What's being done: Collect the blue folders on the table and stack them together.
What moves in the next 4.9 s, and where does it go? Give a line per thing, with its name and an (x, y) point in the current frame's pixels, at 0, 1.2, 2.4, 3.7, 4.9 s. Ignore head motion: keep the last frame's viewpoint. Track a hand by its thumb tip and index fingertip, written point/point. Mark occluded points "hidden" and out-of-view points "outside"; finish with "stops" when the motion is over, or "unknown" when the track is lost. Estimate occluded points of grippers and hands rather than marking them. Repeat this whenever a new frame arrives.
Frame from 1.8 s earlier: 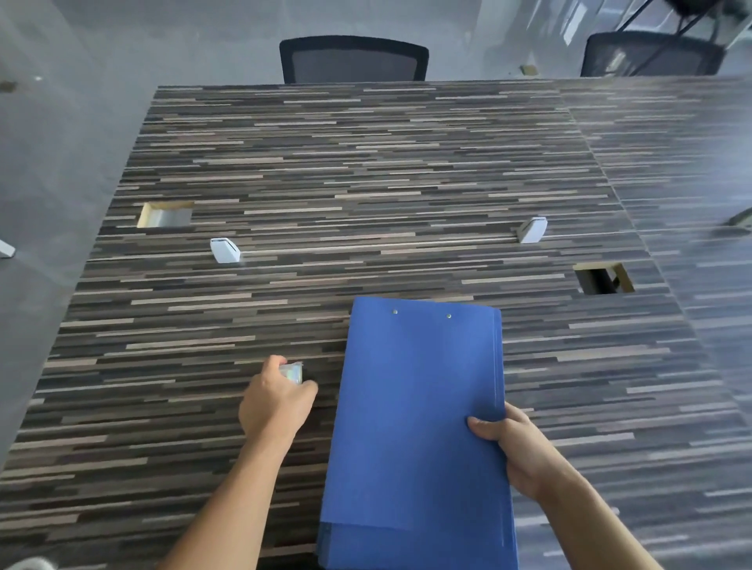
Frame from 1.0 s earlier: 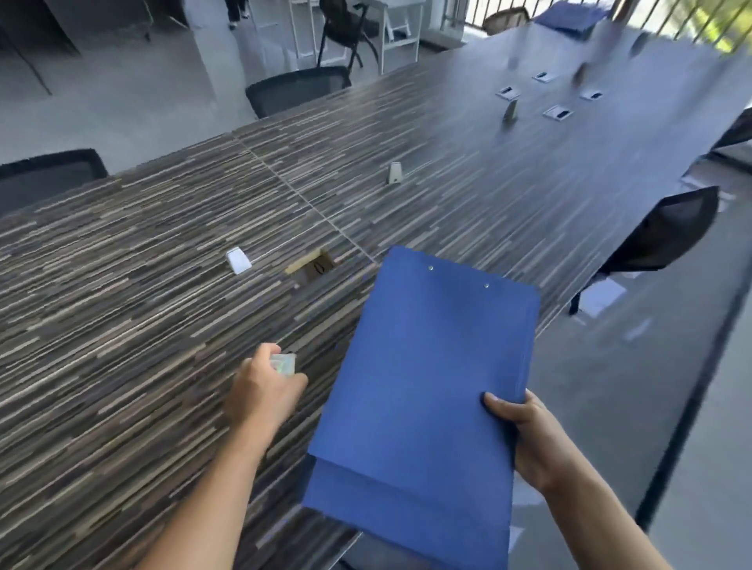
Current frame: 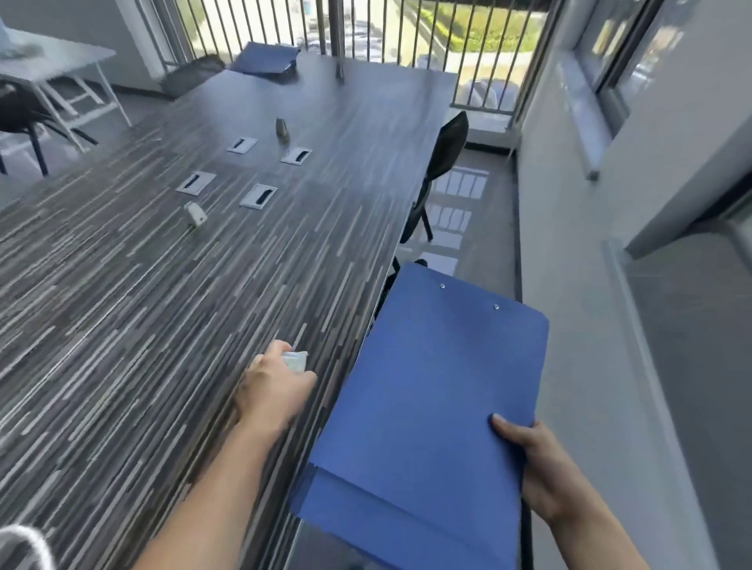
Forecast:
small stack of blue folders: (432, 421) (490, 137) (489, 50) (410, 21) (292, 6)
small white packet: (295, 362) (415, 134) (437, 61) (392, 33) (302, 27)
left hand: (302, 371)/(289, 349) (421, 135)/(412, 131) (443, 61)/(435, 59) (397, 32)/(390, 33) (304, 24)/(299, 29)
right hand: (482, 425)/(471, 406) (517, 129)/(508, 136) (503, 41)/(497, 46) (415, 9)/(408, 19) outside/(283, 1)

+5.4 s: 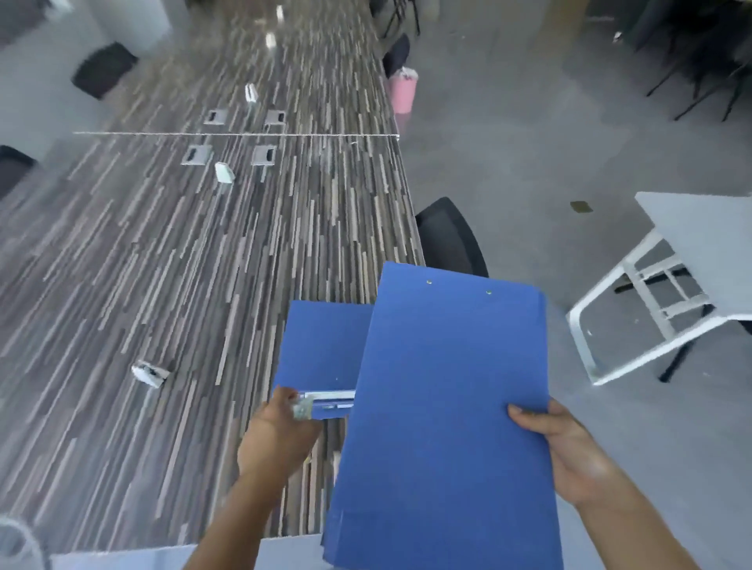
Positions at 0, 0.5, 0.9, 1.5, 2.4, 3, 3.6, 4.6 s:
small stack of blue folders: (450, 417) (445, 325) (394, 317) (365, 320) (362, 332) (361, 317) (368, 319) (377, 318)
thick stack of labeled blue folders: (325, 353) (325, 353) (325, 353) (325, 353) (325, 353) (325, 353) (352, 382) (356, 374)
small white packet: (301, 408) (377, 443) (370, 439) (353, 421) (366, 396) (390, 389) stops
left hand: (309, 421)/(299, 398) (358, 467)/(319, 468) (363, 463)/(337, 478) (359, 450)/(337, 474) (358, 438)/(334, 475) (359, 424)/(335, 466) (374, 329)/(338, 400) (390, 319)/(353, 363)
right hand: (508, 410)/(488, 389) (467, 288)/(442, 284) (394, 282)/(373, 287) (360, 286)/(341, 303) (365, 307)/(343, 297) (360, 299)/(347, 283) (371, 316)/(349, 292) (360, 308)/(341, 289)

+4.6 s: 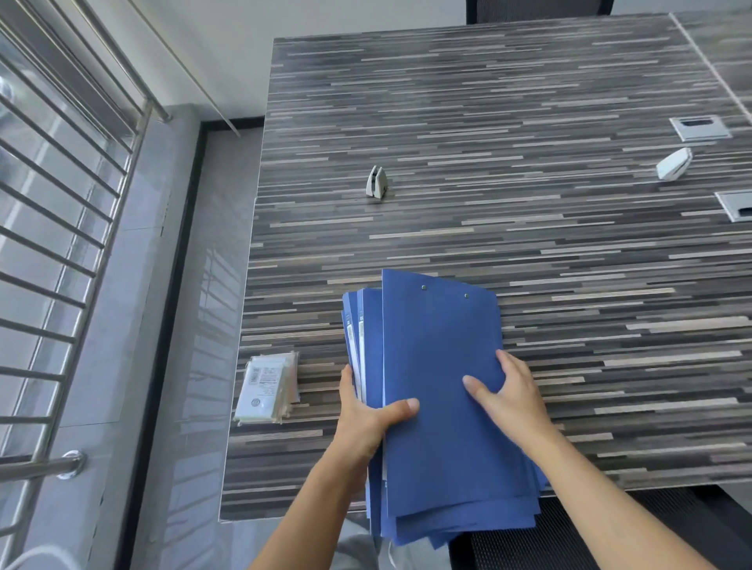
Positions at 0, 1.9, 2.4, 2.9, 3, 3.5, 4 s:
small stack of blue folders: (447, 400) hidden (445, 385) (446, 383) (451, 398) (413, 399) (442, 409)
thick stack of labeled blue folders: (367, 370) hidden (428, 298) (415, 289) (326, 330) (338, 316) (348, 371)

